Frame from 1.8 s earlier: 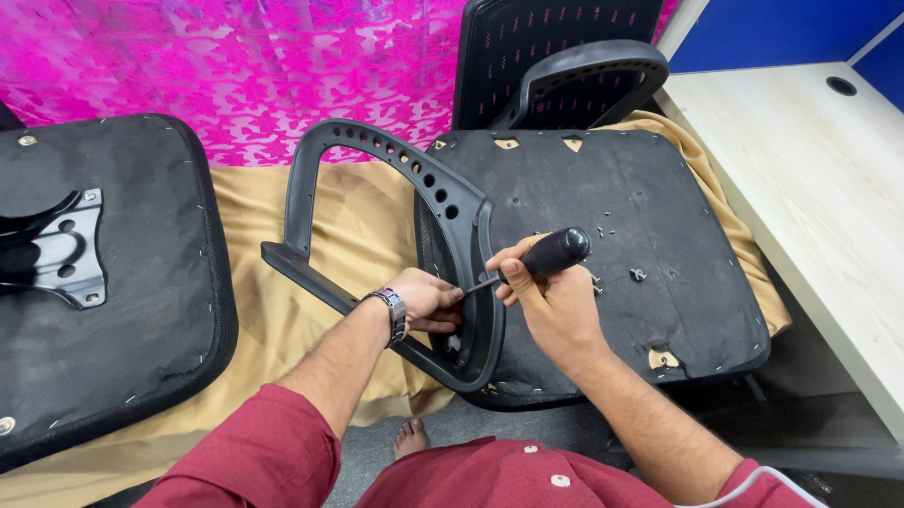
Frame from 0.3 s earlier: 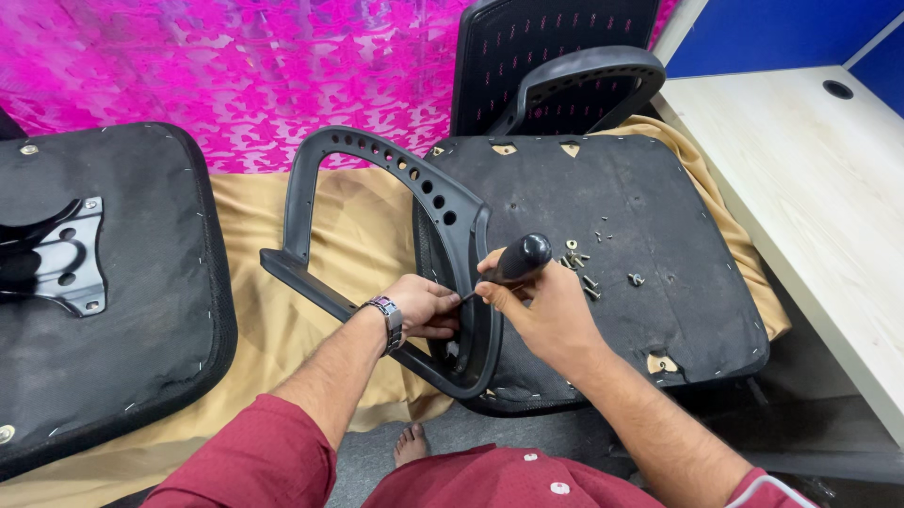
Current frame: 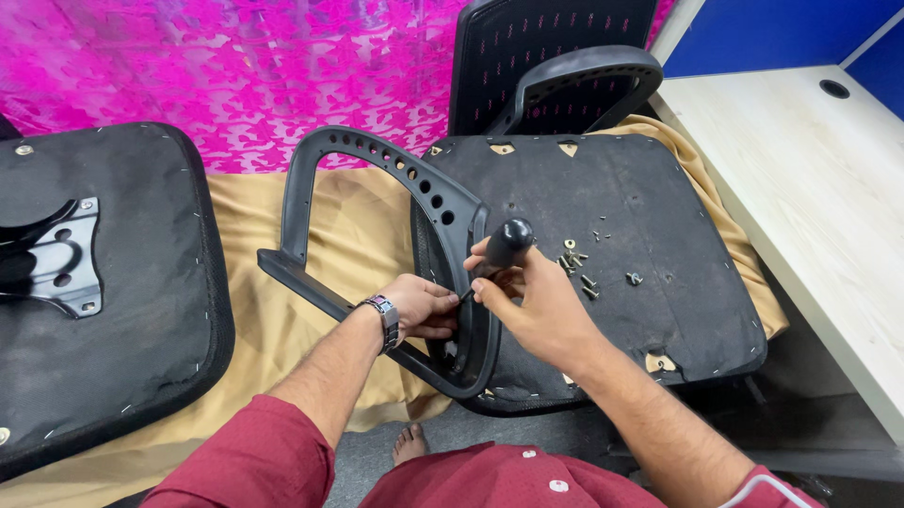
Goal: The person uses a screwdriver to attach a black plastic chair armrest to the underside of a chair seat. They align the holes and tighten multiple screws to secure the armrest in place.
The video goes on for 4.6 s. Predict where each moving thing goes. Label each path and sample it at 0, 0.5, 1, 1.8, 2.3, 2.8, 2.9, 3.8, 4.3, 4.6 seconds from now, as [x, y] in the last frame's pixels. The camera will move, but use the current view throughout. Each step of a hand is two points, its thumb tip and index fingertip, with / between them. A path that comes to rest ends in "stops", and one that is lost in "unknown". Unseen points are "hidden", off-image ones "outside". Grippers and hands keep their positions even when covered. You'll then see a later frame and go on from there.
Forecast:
black-handled screwdriver: [497, 258] [471, 257] [489, 251] [496, 266] [500, 267] [508, 280] [509, 285] [498, 273] [496, 270] [503, 263]
right hand: [478, 286]/[477, 255] [466, 293]/[454, 260] [477, 280]/[467, 259] [484, 295]/[472, 274] [490, 292]/[480, 273] [480, 304]/[478, 285] [472, 306]/[493, 280] [469, 299]/[490, 273] [462, 298]/[492, 277] [474, 296]/[484, 275]

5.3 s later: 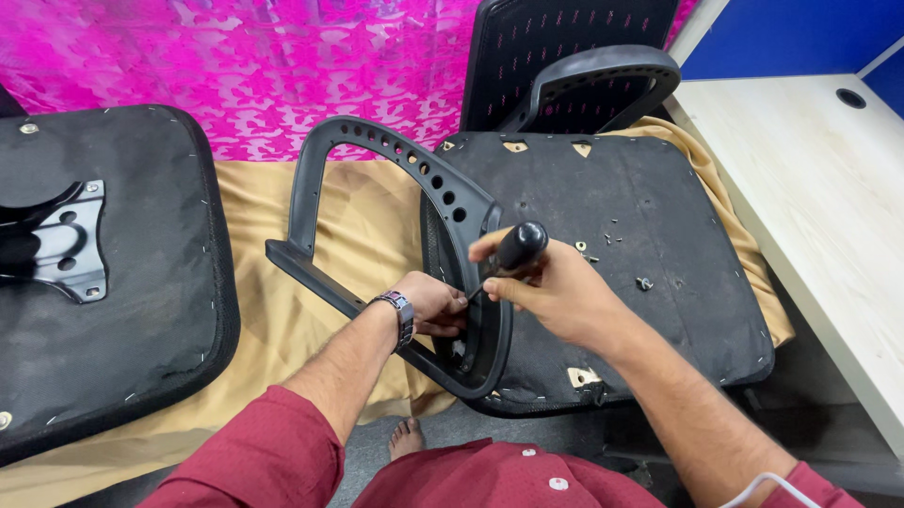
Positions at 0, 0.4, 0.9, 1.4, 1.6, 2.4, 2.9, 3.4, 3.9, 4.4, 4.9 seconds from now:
black-handled screwdriver: [508, 257] [526, 271] [517, 258] [522, 261] [510, 266] [523, 264] [476, 276] [485, 278] [471, 283] [504, 275] [509, 294]
right hand: [488, 290]/[480, 261] [496, 296]/[494, 267] [498, 288]/[496, 266] [493, 292]/[490, 269] [483, 296]/[492, 274] [496, 293]/[492, 266] [458, 304]/[482, 280] [475, 308]/[468, 290] [455, 306]/[471, 289] [466, 293]/[490, 278] [466, 296]/[508, 300]

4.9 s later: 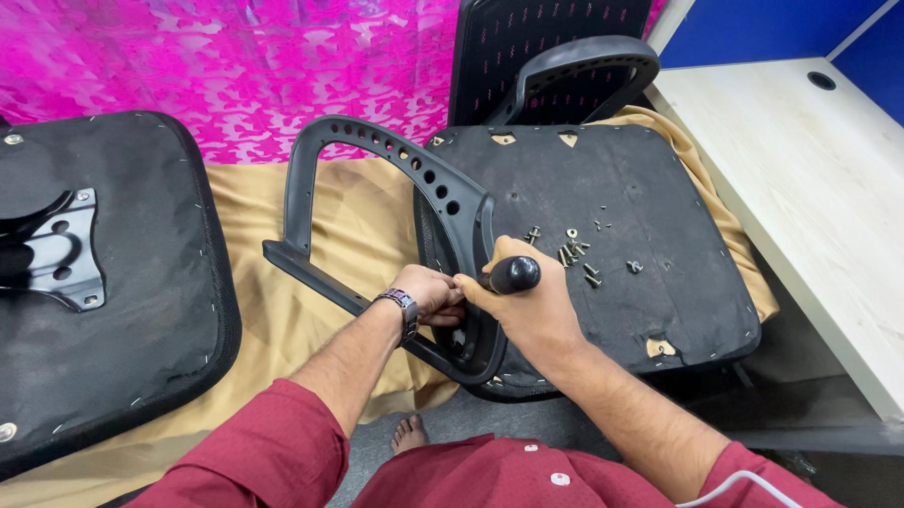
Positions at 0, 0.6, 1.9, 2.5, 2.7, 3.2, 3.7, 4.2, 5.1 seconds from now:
black-handled screwdriver: [504, 278] [624, 191] [540, 208] [506, 210] [538, 225] [506, 237] [514, 237] [504, 250] [488, 252]
black plastic armrest with holes: [456, 224] [456, 224] [456, 224] [444, 257] [452, 267] [474, 276] [495, 276] [495, 284] [495, 286]
left hand: [466, 289]/[467, 290] [460, 291]/[461, 290] [381, 292]/[366, 276] [346, 306]/[341, 292] [321, 266]/[330, 257] [349, 263]/[329, 227] [477, 281]/[473, 263] [479, 288]/[477, 275] [474, 275]/[480, 269]
right hand: [462, 281]/[503, 283] [586, 176]/[589, 199] [516, 212]/[521, 220] [475, 204]/[476, 214] [509, 220]/[507, 227] [486, 251]/[484, 248] [488, 251]/[489, 252] [489, 266]/[496, 263] [475, 268]/[491, 256]

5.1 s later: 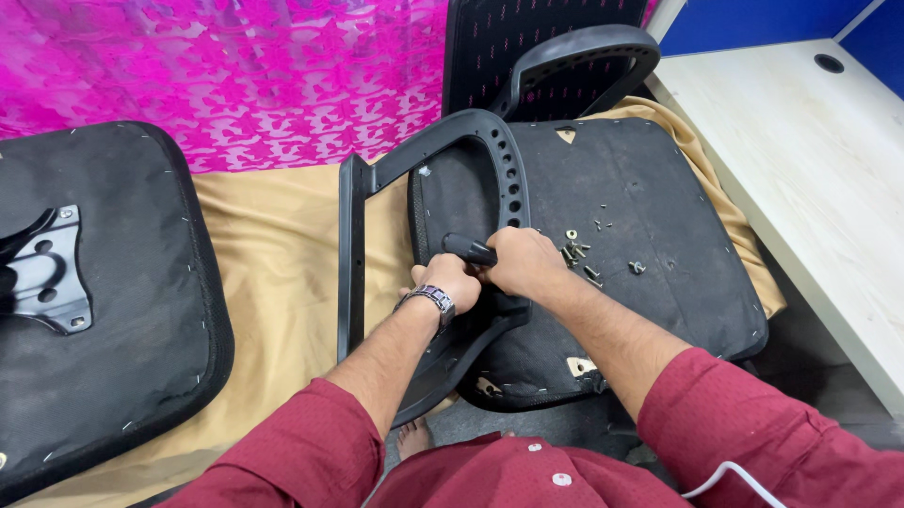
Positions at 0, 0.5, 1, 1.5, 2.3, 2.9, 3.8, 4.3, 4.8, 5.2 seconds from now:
black-handled screwdriver: [487, 257] [489, 257] [489, 258] [534, 224] [555, 225] [552, 224] [555, 226] [550, 210] [569, 208] [548, 214]
right hand: [475, 274]/[490, 261] [484, 273]/[490, 259] [487, 275]/[490, 258] [532, 206]/[521, 226] [551, 212]/[540, 222] [543, 214]/[536, 225] [549, 213]/[539, 224] [536, 213]/[534, 201] [552, 207]/[553, 197] [532, 216]/[531, 204]

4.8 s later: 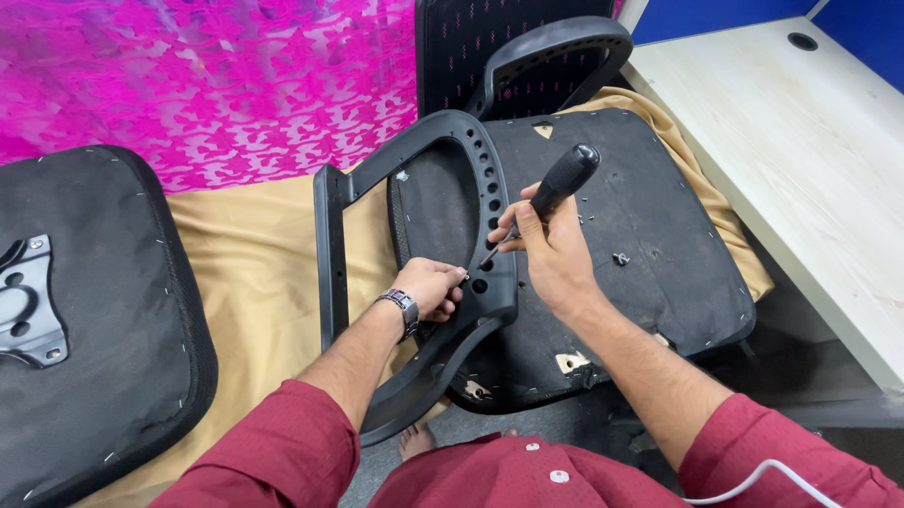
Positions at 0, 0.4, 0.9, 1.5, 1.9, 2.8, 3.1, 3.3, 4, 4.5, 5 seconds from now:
black-handled screwdriver: [541, 203] [521, 211] [513, 212] [457, 222] [461, 222] [488, 210] [469, 223] [457, 226] [451, 229] [474, 211] [468, 220]
right hand: [524, 203]/[525, 194] [504, 214]/[503, 202] [493, 219]/[492, 208] [448, 251]/[444, 223] [450, 250]/[448, 223] [466, 237]/[474, 212] [455, 249]/[459, 228] [448, 253]/[443, 227] [445, 257]/[451, 240] [460, 245]/[455, 217] [458, 248]/[450, 224]

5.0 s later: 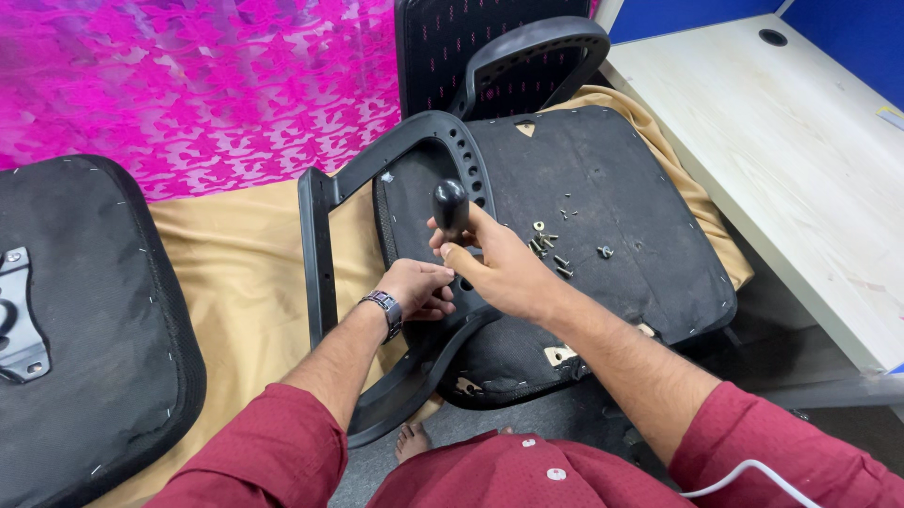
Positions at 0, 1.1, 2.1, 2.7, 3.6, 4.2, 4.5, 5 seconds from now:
black-handled screwdriver: [452, 220] [442, 225] [473, 214] [462, 210] [461, 226] [461, 225] [466, 226] [455, 228]
left hand: [450, 272]/[454, 282] [449, 273]/[452, 284] [446, 274]/[453, 281] [444, 276]/[453, 282] [447, 277]/[453, 284] [448, 283]/[446, 296] [451, 297]/[443, 293] [452, 290]/[440, 291]
right hand: [443, 248]/[435, 225] [434, 251]/[434, 232] [449, 245]/[460, 220] [451, 242]/[453, 217] [442, 260]/[450, 240] [443, 258]/[446, 237] stops

